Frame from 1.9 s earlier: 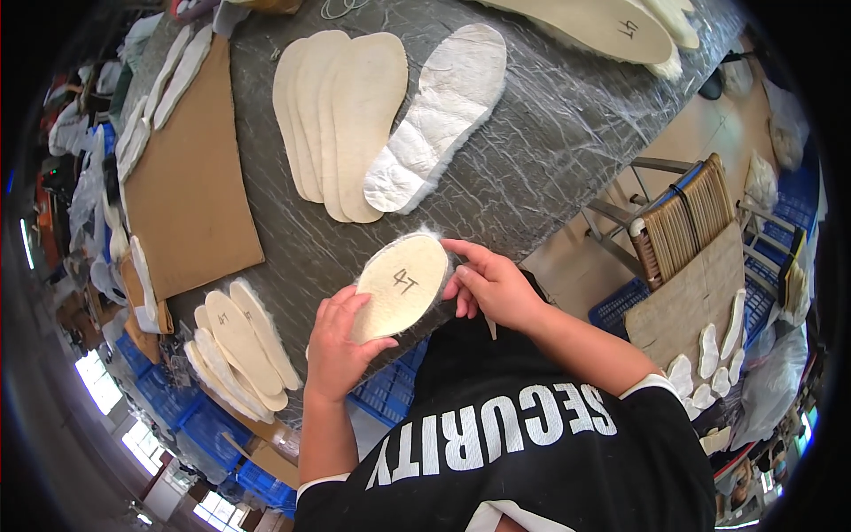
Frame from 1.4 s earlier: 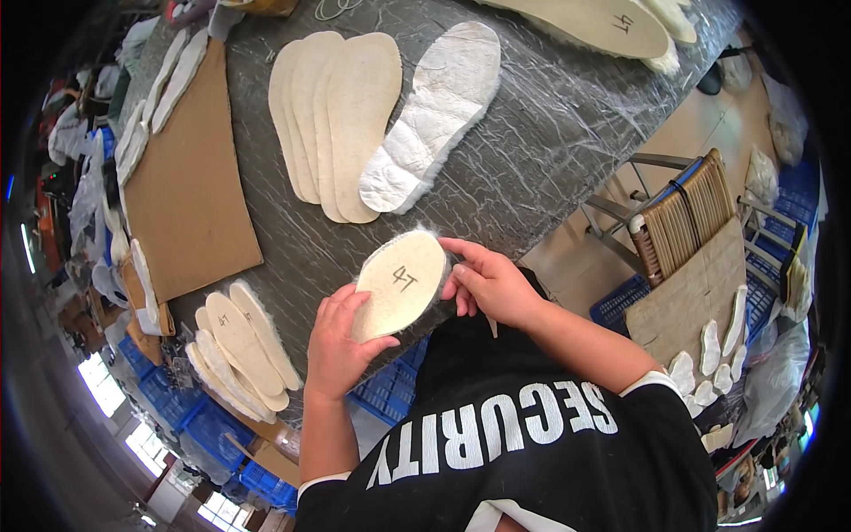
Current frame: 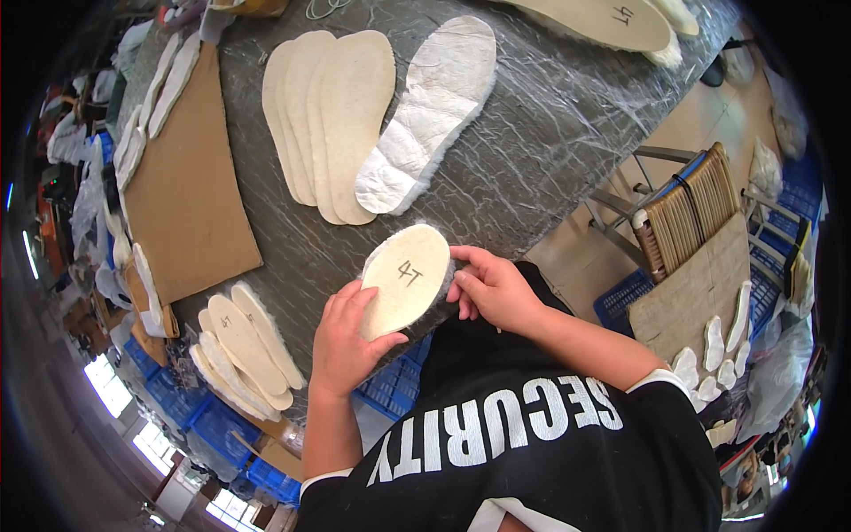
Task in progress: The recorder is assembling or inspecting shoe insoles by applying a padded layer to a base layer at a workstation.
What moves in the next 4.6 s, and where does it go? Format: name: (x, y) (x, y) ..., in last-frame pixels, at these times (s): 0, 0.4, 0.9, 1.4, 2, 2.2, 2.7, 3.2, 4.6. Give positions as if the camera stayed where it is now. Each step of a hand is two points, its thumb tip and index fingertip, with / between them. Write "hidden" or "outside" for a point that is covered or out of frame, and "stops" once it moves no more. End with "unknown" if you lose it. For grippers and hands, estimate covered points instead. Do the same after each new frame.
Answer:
beige insole base marked 4T: (399, 286) (396, 285) (270, 304) (358, 296) (397, 280) (379, 277) (297, 273) (243, 264) (318, 337)
white fleece insole pad: (437, 297) (433, 294) (398, 281) (426, 267) (432, 285) (436, 266) (520, 175) (493, 183) (493, 183)
white fleece insole pad: (174, 84) (174, 84) (174, 84) (174, 84) (174, 84) (174, 84) (174, 84) (174, 84) (350, 315)
left hand: (404, 340)/(370, 292) (392, 334)/(365, 289) (254, 342)/(277, 296) (366, 350)/(315, 295) (396, 335)/(356, 278) (386, 332)/(337, 284) (319, 319)/(268, 285) (263, 301)/(233, 280) (342, 374)/(293, 353)
right hand: (455, 277)/(443, 256) (447, 278)/(450, 283) (458, 269)/(460, 275) (463, 266)/(465, 270) (451, 267)/(451, 272) (466, 272)/(465, 272) (610, 154)/(595, 156) (348, 54)/(333, 47) (404, 357)/(394, 348)

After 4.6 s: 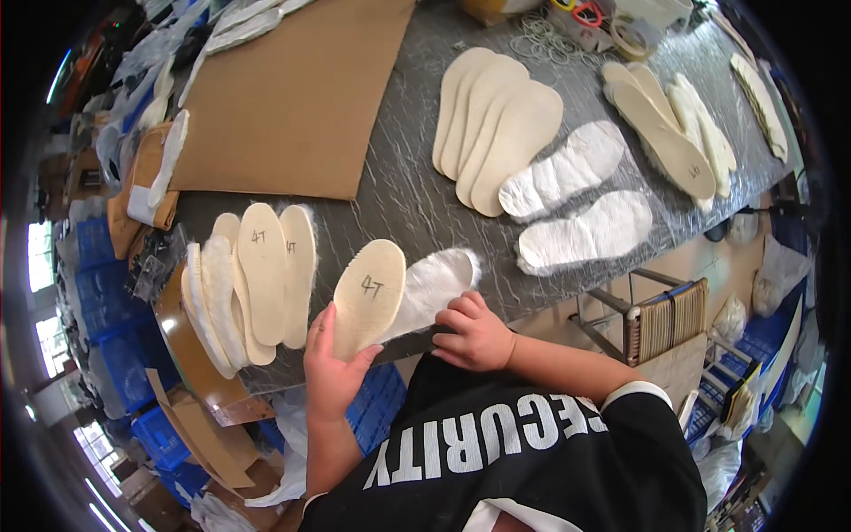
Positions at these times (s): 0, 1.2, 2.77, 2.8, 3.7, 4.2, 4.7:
beige insole base marked 4T: (366, 301) (414, 298) (415, 304) (415, 302) (425, 310) stops
white fleece insole pad: (429, 289) (451, 304) hidden hidden (402, 283) (406, 279) (406, 274)
left hand: (372, 349)/(329, 306) (403, 346)/(382, 290) (411, 346)/(395, 288) (413, 346)/(396, 289) (401, 321)/(390, 316) (398, 312)/(391, 311) (398, 304)/(390, 308)
right hand: (440, 352)/(440, 340) (466, 291)/(459, 273) (446, 319)/(445, 273) (440, 326)/(439, 274) (445, 334)/(455, 270) (441, 340)/(456, 269) (445, 320)/(446, 271)

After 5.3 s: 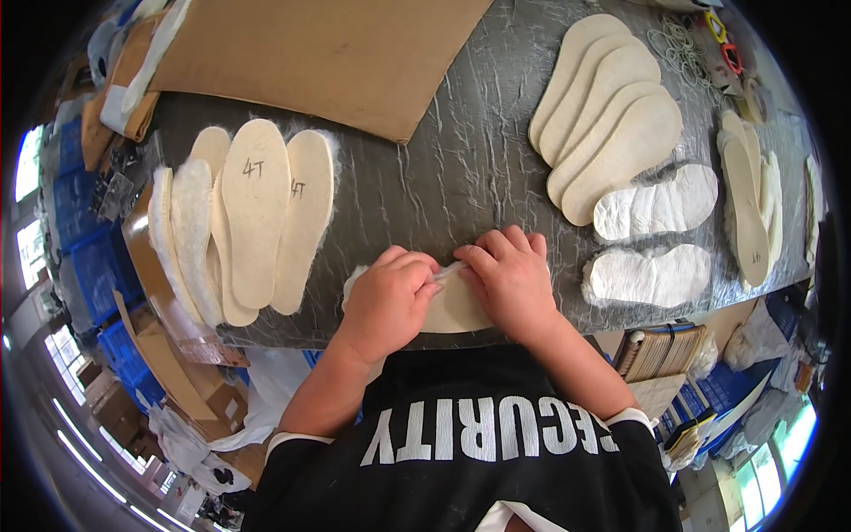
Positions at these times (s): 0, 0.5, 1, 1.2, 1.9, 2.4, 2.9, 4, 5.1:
beige insole base marked 4T: (453, 303) (453, 309) (504, 293) (505, 296) (539, 334) (434, 294) (442, 304) (448, 316) (443, 327)
white fleece insole pad: (447, 271) (443, 281) (401, 281) (421, 273) (451, 293) (362, 287) (381, 278) (408, 291) (415, 308)
left hand: (433, 287)/(426, 284) (425, 297)/(415, 282) (388, 278)/(388, 261) (387, 273)/(394, 266) (378, 275)/(376, 275) (342, 283)/(345, 282) (357, 283)/(364, 285) (394, 306)/(400, 312) (401, 344)/(389, 339)
right hand: (465, 275)/(463, 259) (473, 277)/(478, 270) (423, 308)/(421, 292) (437, 306)/(433, 290) (593, 342)/(586, 341) (406, 258)/(402, 261) (406, 300)/(405, 292) (434, 301)/(436, 293) (439, 337)/(438, 289)

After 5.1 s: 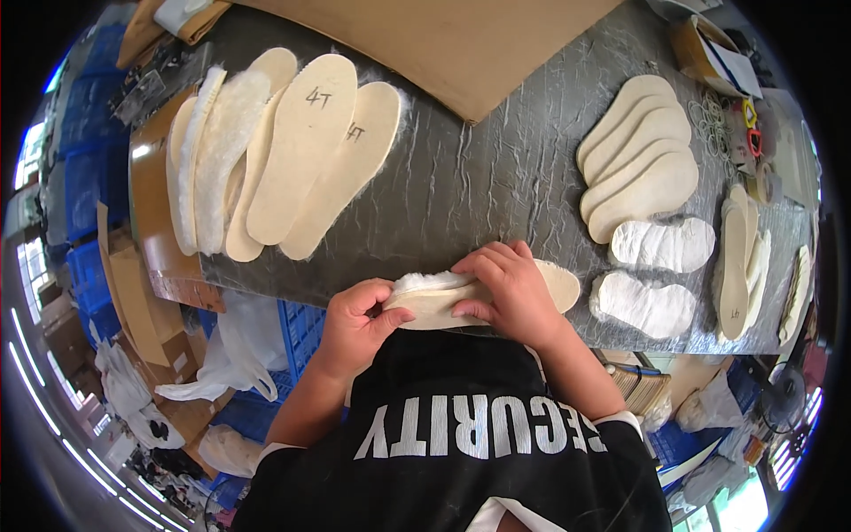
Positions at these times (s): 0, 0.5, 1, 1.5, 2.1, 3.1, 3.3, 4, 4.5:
beige insole base marked 4T: (459, 306) (454, 309) (442, 311) (472, 269) (497, 345) (473, 372) (471, 377) (477, 378) (528, 286)
white fleece insole pad: (436, 282) (431, 279) (441, 282) (467, 293) (496, 369) (468, 383) (467, 392) (475, 385) (541, 290)
left hand: (414, 313)/(400, 307) (420, 295)/(412, 290) (410, 288)/(402, 281) (401, 278)/(379, 243) (461, 345)/(461, 349) (460, 395)/(464, 367) (453, 398)/(464, 368) (461, 392)/(462, 363) (464, 336)/(477, 312)
right hand: (452, 315)/(463, 269) (450, 308)/(459, 287) (471, 312)/(476, 283) (488, 265)/(473, 284) (460, 328)/(446, 337) (496, 394)/(502, 382) (495, 402)/(506, 390) (504, 387)/(508, 377) (510, 359)/(543, 267)

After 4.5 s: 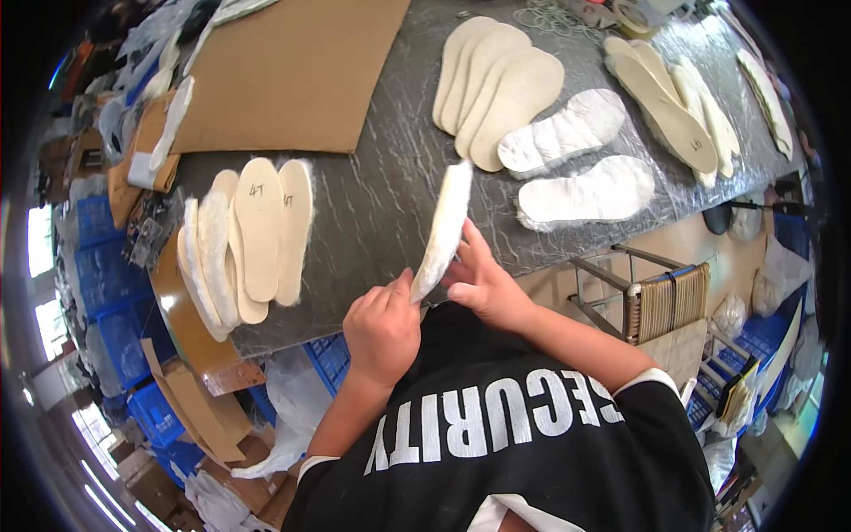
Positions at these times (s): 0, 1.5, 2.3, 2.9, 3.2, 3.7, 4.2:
beige insole base marked 4T: (439, 233) (458, 256) (458, 239) (438, 211) (434, 220) (431, 241) (426, 228)
white fleece insole pad: (452, 230) (458, 260) (469, 280) (434, 259) (430, 261) (390, 297) (426, 281)
left hand: (413, 298)/(409, 273) (451, 241)/(456, 207) (452, 296)/(454, 295) (419, 287)/(422, 276) (415, 287)/(417, 279) (356, 346)/(360, 341) (410, 295)/(412, 283)
right hand: (444, 293)/(460, 217) (464, 261)/(470, 231) (462, 218)/(464, 227) (495, 174)/(492, 160) (494, 190)/(495, 176) (435, 236)/(436, 224) (447, 248)/(438, 238)

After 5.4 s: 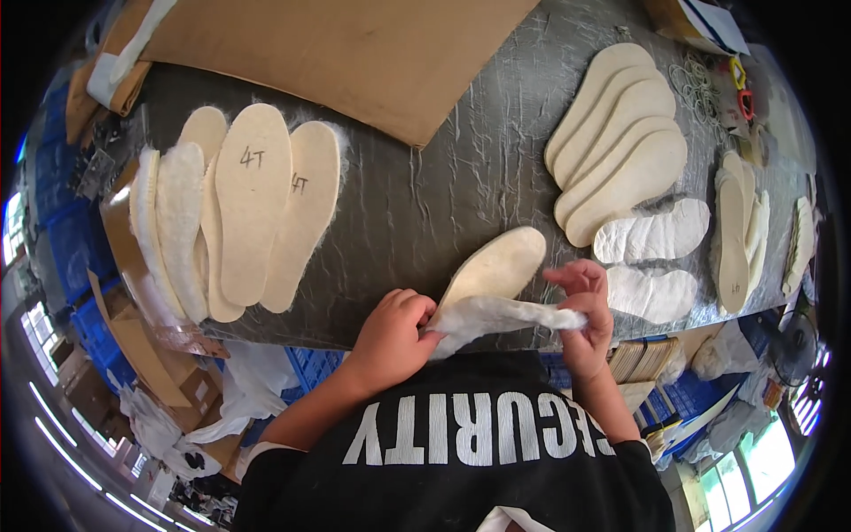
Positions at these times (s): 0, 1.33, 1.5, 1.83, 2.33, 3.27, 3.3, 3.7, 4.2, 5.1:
beige insole base marked 4T: (489, 273) (496, 327) (499, 333) (476, 317) (478, 334) (504, 371) (507, 370) (536, 402) (548, 414) (542, 355)
white fleece insole pad: (496, 317) (486, 242) (469, 239) (492, 246) (494, 264) (530, 319) (533, 318) (558, 373) (591, 372) (554, 340)
left hand: (437, 335)/(431, 308) (440, 320)/(430, 312) (442, 336)/(436, 323) (415, 307)/(415, 258) (409, 324)/(415, 284) (469, 388)/(467, 367) (468, 387)/(466, 371) (494, 402)/(494, 401) (545, 420)/(518, 399) (527, 368)/(519, 374)
right hand: (555, 315)/(556, 307) (565, 234)/(495, 228) (506, 253)/(479, 233) (516, 261)/(481, 248) (529, 299)/(485, 283) (517, 367)/(512, 327) (519, 368)/(513, 329) (548, 428)/(575, 358) (587, 383)/(593, 368) (614, 362)/(623, 259)

